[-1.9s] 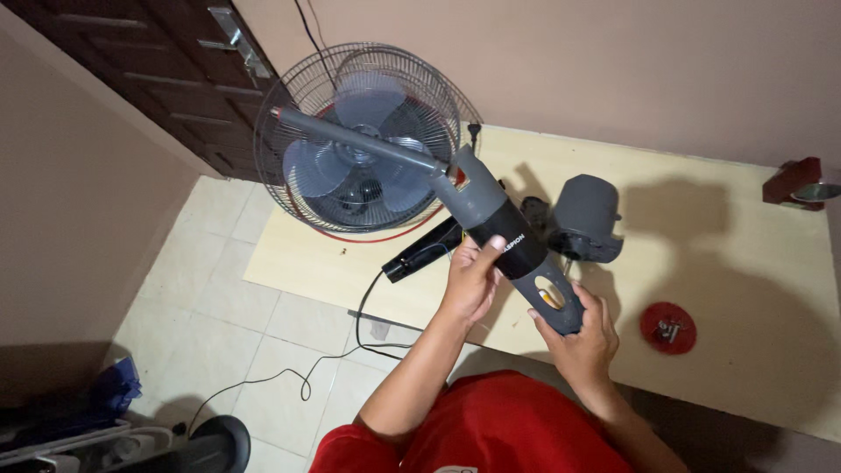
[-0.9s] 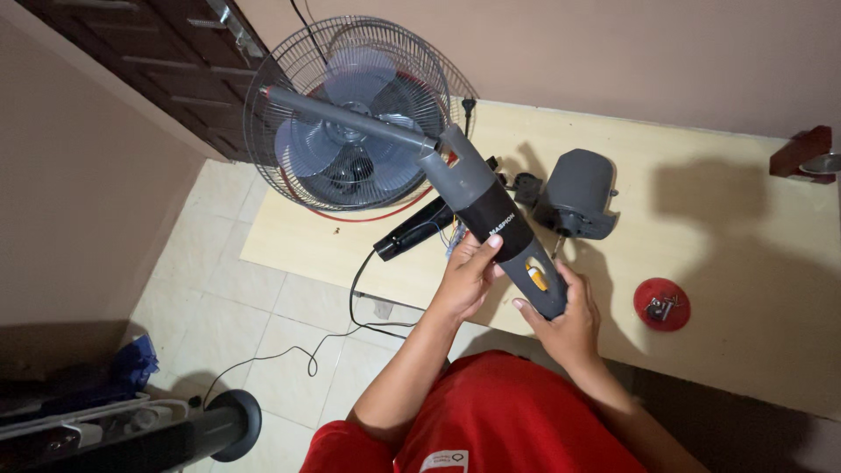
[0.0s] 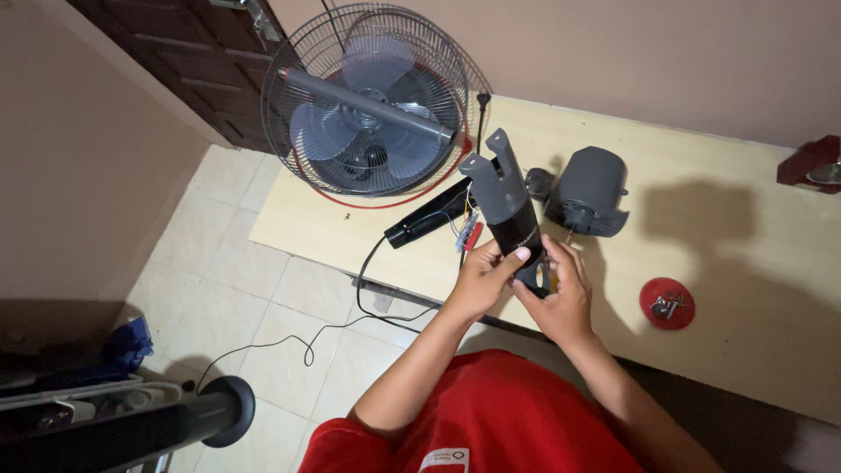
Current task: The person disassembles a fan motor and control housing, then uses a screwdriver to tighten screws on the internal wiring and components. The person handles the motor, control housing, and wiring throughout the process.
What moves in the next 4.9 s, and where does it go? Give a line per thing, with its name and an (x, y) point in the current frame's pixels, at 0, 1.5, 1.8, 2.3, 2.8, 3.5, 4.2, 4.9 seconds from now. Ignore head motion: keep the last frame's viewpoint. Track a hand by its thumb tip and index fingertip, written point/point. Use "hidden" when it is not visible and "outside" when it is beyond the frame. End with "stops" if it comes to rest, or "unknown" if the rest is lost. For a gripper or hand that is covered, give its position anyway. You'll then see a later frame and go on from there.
gray fan control housing: (513, 221) (541, 241) (542, 245) (532, 255) (521, 254) (489, 225) (510, 199) (520, 183)
wired switch block with red buttons: (469, 234) (469, 234) (465, 233) (458, 229) (447, 219) (467, 222) (479, 228) (482, 217)
left hand: (526, 252)/(534, 245) (433, 210)/(425, 217) (464, 247)/(449, 228) (460, 239)/(452, 228) (437, 227)/(444, 221) (459, 232)/(459, 221) (473, 241)/(469, 225) (478, 231)/(472, 218)
right hand: (515, 281)/(547, 235) (561, 254)/(528, 243) (559, 260)/(528, 249) (549, 270)/(520, 260) (541, 258)/(511, 258) (493, 237)/(490, 230) (502, 221)/(503, 210) (506, 209)/(508, 201)

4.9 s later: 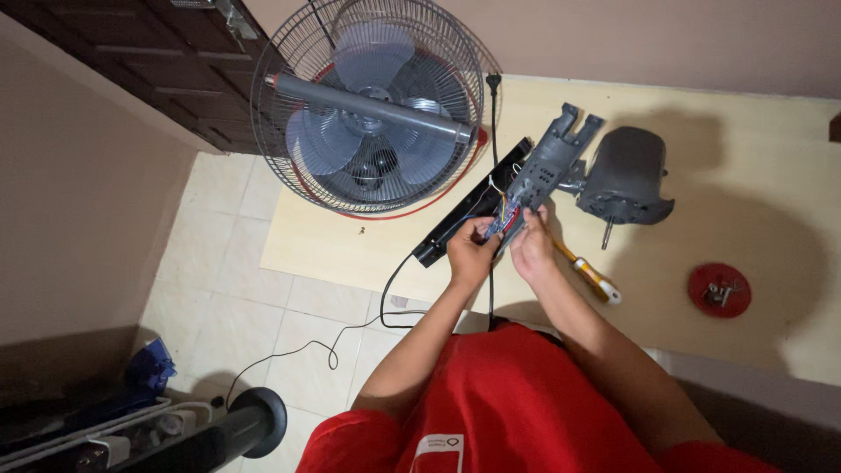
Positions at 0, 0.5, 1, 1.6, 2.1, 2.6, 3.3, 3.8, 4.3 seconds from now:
gray fan control housing: (540, 177) (544, 179) (534, 182) (535, 198) (523, 207) (517, 203) (511, 199) stops
wired switch block with red buttons: (503, 219) (503, 224) (496, 223) (495, 230) (490, 233) (489, 235) (484, 233) stops
left hand: (500, 234)/(492, 221) (498, 237)/(492, 223) (489, 240)/(484, 221) (484, 249)/(476, 226) (467, 255)/(448, 247) (473, 252)/(463, 255) (472, 250)/(462, 253) (470, 249)/(462, 249) (472, 249)/(458, 247)
right hand: (527, 207)/(528, 198) (513, 222)/(528, 205) (506, 219)/(516, 199) (508, 215)/(513, 208) (511, 214)/(513, 206) (507, 213)/(507, 206) (501, 210)/(501, 205) (507, 203)/(502, 205) (500, 205)/(500, 203)

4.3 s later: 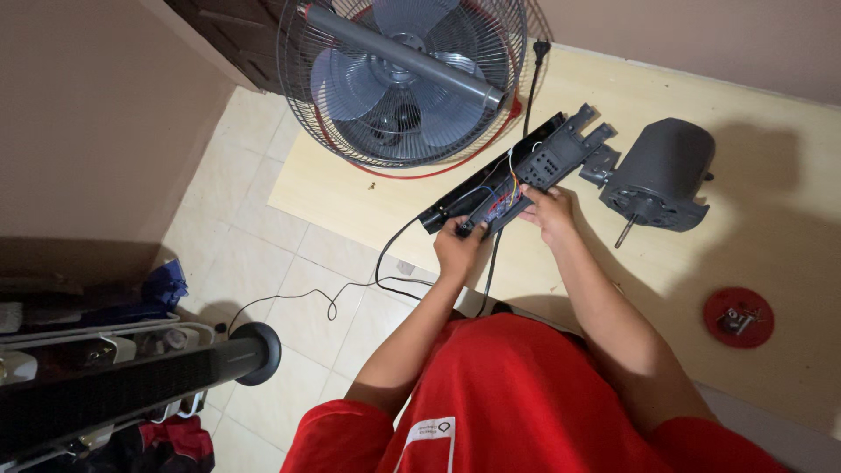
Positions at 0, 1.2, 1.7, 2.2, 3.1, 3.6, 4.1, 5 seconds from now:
yellow and white screwdriver: hidden (587, 256) (588, 260) (587, 261) (573, 267) (571, 268) (565, 265) (559, 267)
left hand: (483, 224)/(469, 220) (488, 241)/(475, 222) (485, 228)/(481, 220) (487, 230)/(483, 222) (487, 237)/(476, 219) (487, 229)/(483, 221) (486, 230)/(477, 215) (370, 186)/(365, 184)
right hand: (521, 182)/(521, 180) (591, 262)/(602, 253) (590, 275)/(599, 264) (589, 277)/(601, 265) (577, 280)/(587, 268) (574, 282)/(583, 269) (570, 280)/(578, 265) (566, 280)/(576, 267)

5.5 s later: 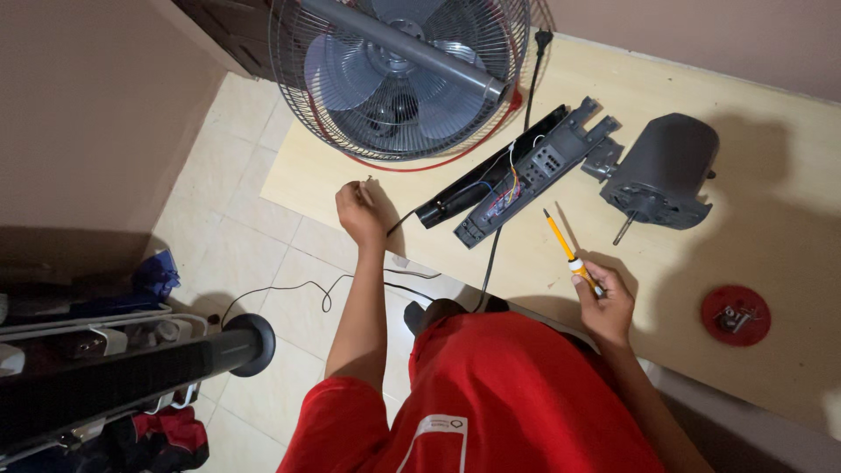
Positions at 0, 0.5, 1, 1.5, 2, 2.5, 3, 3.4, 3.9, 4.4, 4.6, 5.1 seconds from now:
gray fan control housing: (536, 173) (536, 173) (536, 173) (536, 173) (536, 173) (536, 173) (536, 173) (529, 163) (522, 169) (522, 164) stops
yellow and white screwdriver: (576, 264) (531, 268) (526, 269) (532, 279) (527, 283) (535, 290) (536, 269) (550, 257) (531, 234) (508, 224) (498, 222) (492, 220)
small metal screw: (364, 183) (417, 201) (477, 221) (491, 228) (485, 229) (486, 242) (483, 225) (490, 215) (471, 216) (460, 223) stops
left hand: (363, 185)/(360, 184) (455, 217)/(457, 213) (469, 222)/(471, 214) (482, 224)/(482, 216) (480, 228)/(482, 218) (478, 241)/(479, 231) (480, 228)/(484, 217) (477, 237)/(470, 223) (481, 246)/(461, 223) (476, 221)/(467, 210) stops
right hand: (576, 278)/(584, 263) (543, 283)/(539, 264) (535, 283)/(533, 265) (543, 290)/(537, 278) (542, 314)/(549, 288) (559, 313)/(566, 303) (561, 291)/(569, 278) (580, 275)/(588, 265) (554, 244)/(569, 233) (518, 228)/(532, 214) (505, 225)/(519, 210) (496, 224)/(508, 207)

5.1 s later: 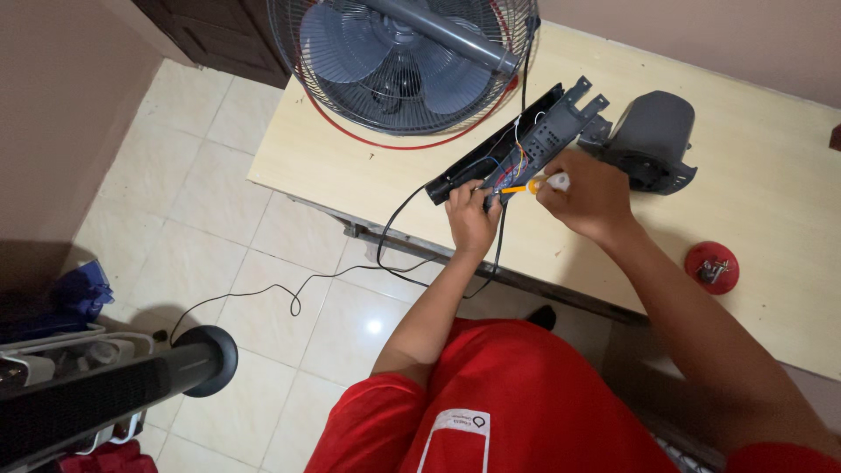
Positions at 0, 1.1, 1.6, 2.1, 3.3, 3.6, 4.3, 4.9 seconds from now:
yellow and white screwdriver: (535, 185) (521, 181) (518, 172) (518, 169) (509, 179) (516, 173) (510, 180) (502, 186)
right hand: (541, 188)/(550, 172) (525, 182)/(533, 156) (520, 157)/(535, 143) (520, 154)/(537, 140) (512, 168)/(520, 148) (520, 167)/(527, 148) (508, 165)/(523, 156) (495, 172)/(514, 155)

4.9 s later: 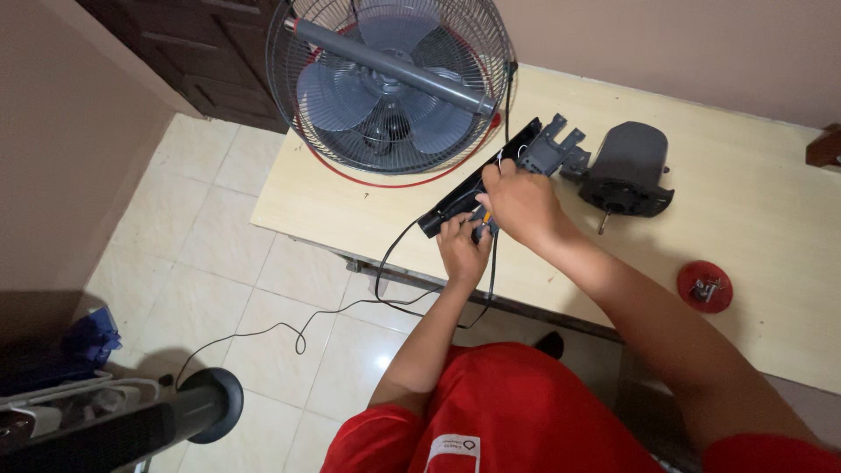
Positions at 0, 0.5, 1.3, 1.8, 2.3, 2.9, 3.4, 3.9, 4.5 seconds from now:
yellow and white screwdriver: (488, 213) (495, 204) (503, 199) (500, 205) (499, 207) (502, 204) (500, 209) (487, 214) (489, 213)
right hand: (480, 201)/(497, 184) (502, 200)/(501, 181) (514, 196)/(508, 168) (500, 197)/(516, 182) (504, 203)/(506, 182) (513, 203)/(512, 184) (504, 212)/(510, 190) (494, 214)/(499, 192) (495, 222)/(494, 195)

